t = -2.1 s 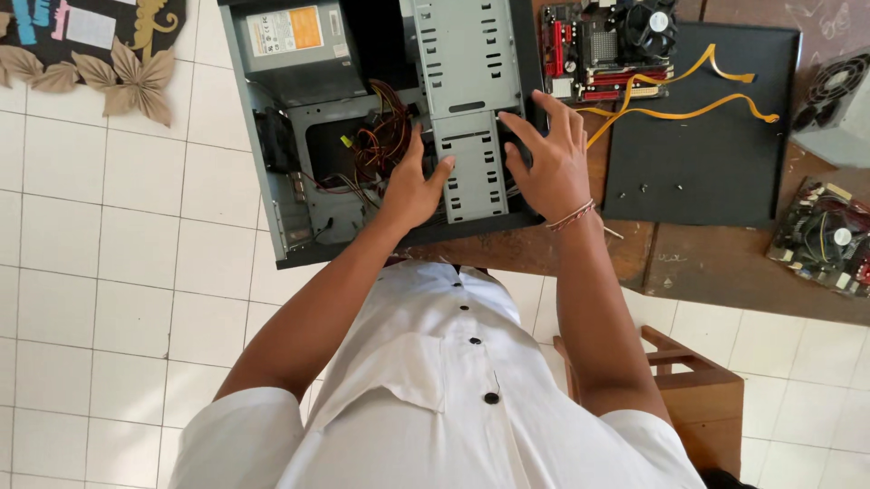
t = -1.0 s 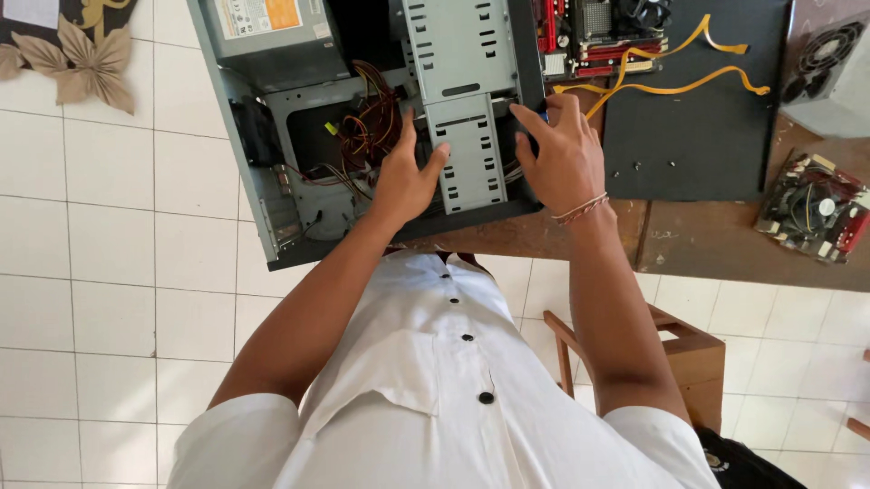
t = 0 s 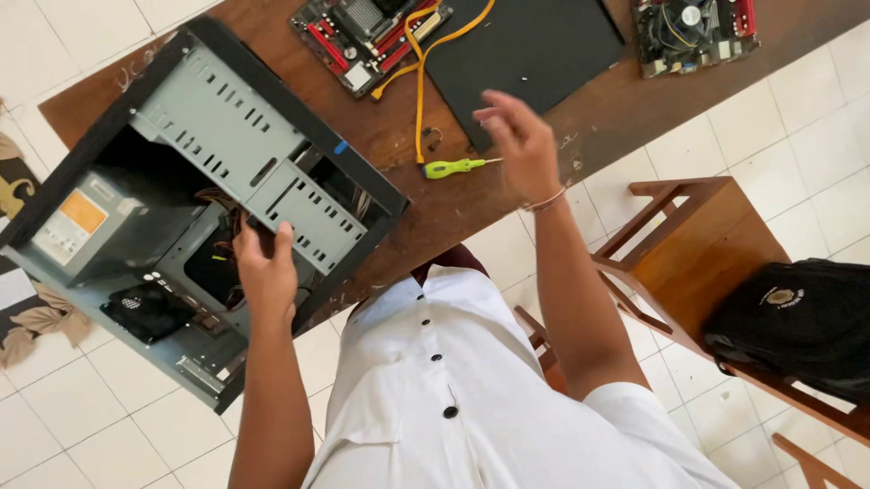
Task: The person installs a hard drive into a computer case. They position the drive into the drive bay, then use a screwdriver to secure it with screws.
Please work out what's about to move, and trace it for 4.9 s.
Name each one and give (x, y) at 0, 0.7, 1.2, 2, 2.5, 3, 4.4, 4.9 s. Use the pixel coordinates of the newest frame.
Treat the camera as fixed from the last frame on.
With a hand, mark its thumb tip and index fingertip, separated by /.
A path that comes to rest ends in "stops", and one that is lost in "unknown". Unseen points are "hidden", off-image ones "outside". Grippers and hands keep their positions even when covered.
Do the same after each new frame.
small screw: hidden hidden (484, 127) (382, 116) (264, 181) (259, 206) (257, 216) (262, 214)
right hand: (492, 123)/(484, 95) (490, 123)/(491, 114) (481, 133)/(483, 124) (384, 112)/(382, 100) (264, 185)/(259, 171) (261, 212)/(257, 202) (261, 213)/(256, 213) (266, 213)/(260, 209)

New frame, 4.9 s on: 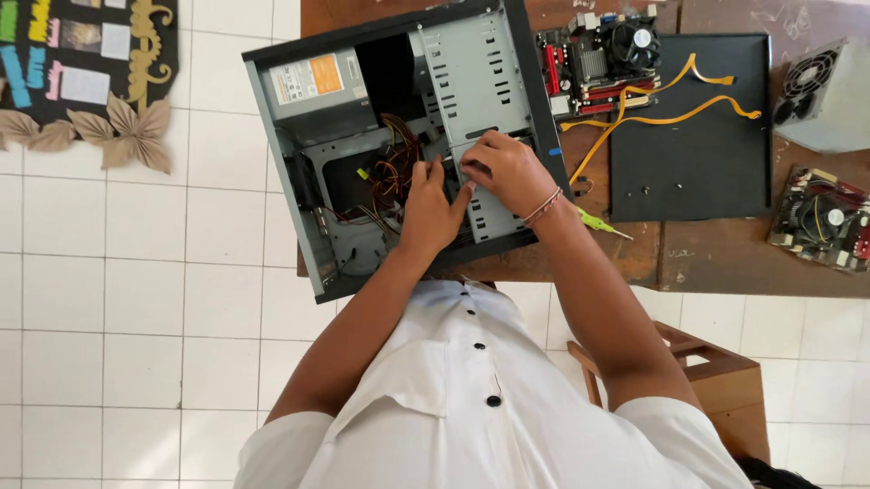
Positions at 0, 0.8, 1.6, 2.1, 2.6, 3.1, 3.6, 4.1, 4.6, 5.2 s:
green-handled screwdriver: (595, 223) (595, 223) (595, 223) (595, 207) (599, 154) (521, 170) (521, 171) (514, 161) (487, 155) (475, 155)
right hand: (466, 167)/(464, 161) (465, 169)/(465, 166) (643, 161)/(643, 157) (588, 216)/(595, 194) (624, 158)/(624, 141) (529, 176)/(527, 158) (528, 179)/(525, 163) (522, 168)/(521, 154) (508, 160)/(503, 131) (477, 153)/(493, 133)

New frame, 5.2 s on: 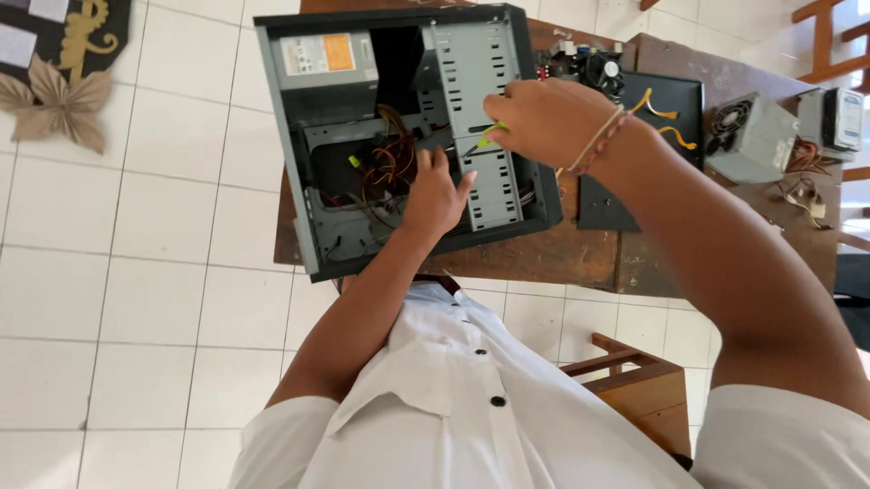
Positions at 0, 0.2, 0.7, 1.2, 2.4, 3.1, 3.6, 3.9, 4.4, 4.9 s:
right hand: (490, 135)/(504, 120) (506, 141)/(504, 124) (499, 136)/(510, 123) (490, 146)/(512, 130) (504, 157)/(497, 134) (487, 133)/(506, 131) (491, 147)/(498, 130) (503, 147)/(496, 127) (490, 155)/(494, 119) (489, 151)/(492, 114)

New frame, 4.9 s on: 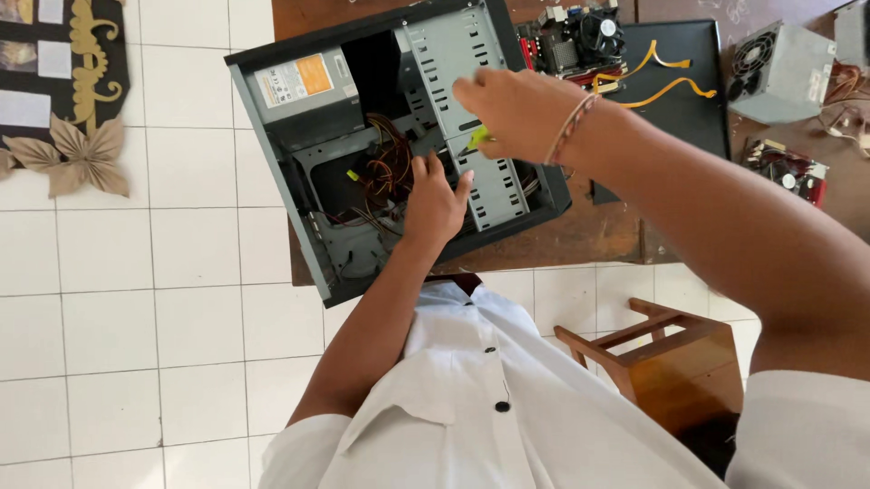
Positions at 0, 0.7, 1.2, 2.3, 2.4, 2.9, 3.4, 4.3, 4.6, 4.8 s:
right hand: (481, 150)/(478, 112) (502, 131)/(488, 131) (512, 118)/(486, 128) (470, 131)/(490, 122) (491, 163)/(483, 126) (503, 127)/(488, 126) (501, 138)/(479, 139) (508, 133)/(478, 132) (478, 135)/(509, 127) (508, 129)/(484, 132)

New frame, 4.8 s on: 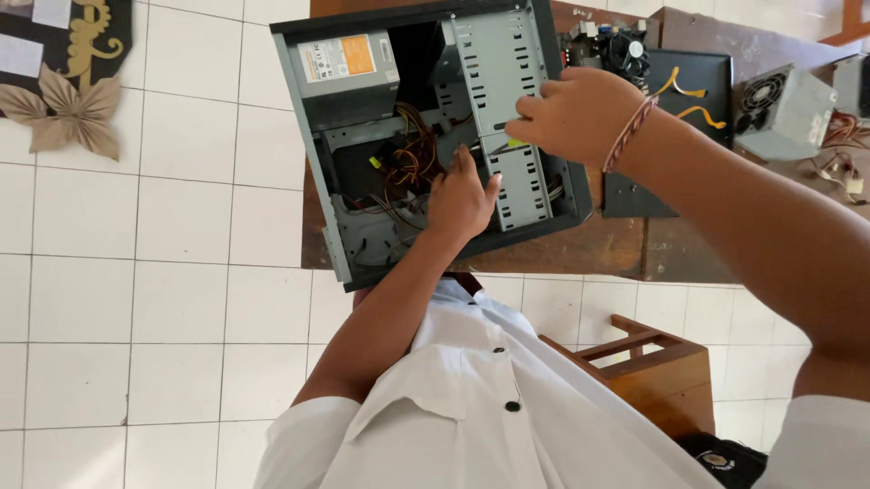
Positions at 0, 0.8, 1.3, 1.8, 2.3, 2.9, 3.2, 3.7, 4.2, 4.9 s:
green-handled screwdriver: (515, 143) (513, 145) (515, 140) (521, 130) (526, 139) (528, 134) (522, 134) (521, 133) (642, 97) (657, 269)
hard drive: (474, 149) (474, 148) (473, 152) (473, 151) (473, 150) (475, 150) (476, 150) (476, 149) (472, 150) (492, 148)
left hand: (499, 179)/(465, 146) (498, 178)/(464, 145) (500, 180)/(461, 147) (514, 153)/(523, 146) (512, 181)/(456, 184) (502, 177)/(462, 157) (502, 178)/(464, 158) (502, 178)/(466, 157) (498, 177)/(461, 146) (520, 164)/(476, 140)
right hand: (552, 128)/(528, 128) (519, 141)/(534, 129) (521, 138)/(540, 129) (516, 128)/(531, 108) (549, 147)/(543, 126) (534, 145)/(568, 134) (532, 149)/(544, 121) (528, 143)/(540, 122) (641, 112)/(664, 82) (645, 262)/(647, 258)

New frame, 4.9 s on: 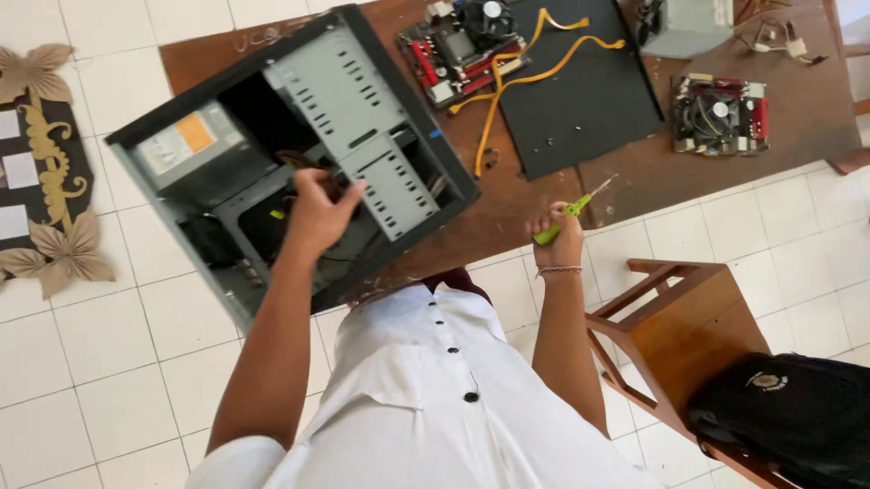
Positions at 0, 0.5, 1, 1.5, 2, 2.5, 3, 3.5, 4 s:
green-handled screwdriver: (568, 213) (594, 203) (615, 230) (592, 187) (468, 179) (417, 192) (413, 168) (375, 142) (359, 148)
hard drive: (336, 181) hidden hidden hidden hidden hidden hidden (305, 183) (311, 179)
small screw: (534, 149) (534, 149) (505, 150) (554, 163) (439, 205) (380, 218) (371, 196) hidden hidden
left hand: (364, 184)/(323, 179) (561, 213)/(552, 213) (511, 157)/(506, 147) (555, 164)/(552, 160) (440, 209)/(438, 201) (375, 216)/(376, 218) (358, 194)/(358, 189) (326, 199)/(299, 175) (328, 178)/(306, 173)
right hand: (554, 212)/(555, 208) (575, 200)/(571, 198) (596, 226)/(593, 226) (567, 194)/(566, 193) (440, 206)/(438, 197) (390, 219)/(387, 210) (381, 194)/(378, 192) (373, 169)/(373, 158) (366, 165)/(374, 159)

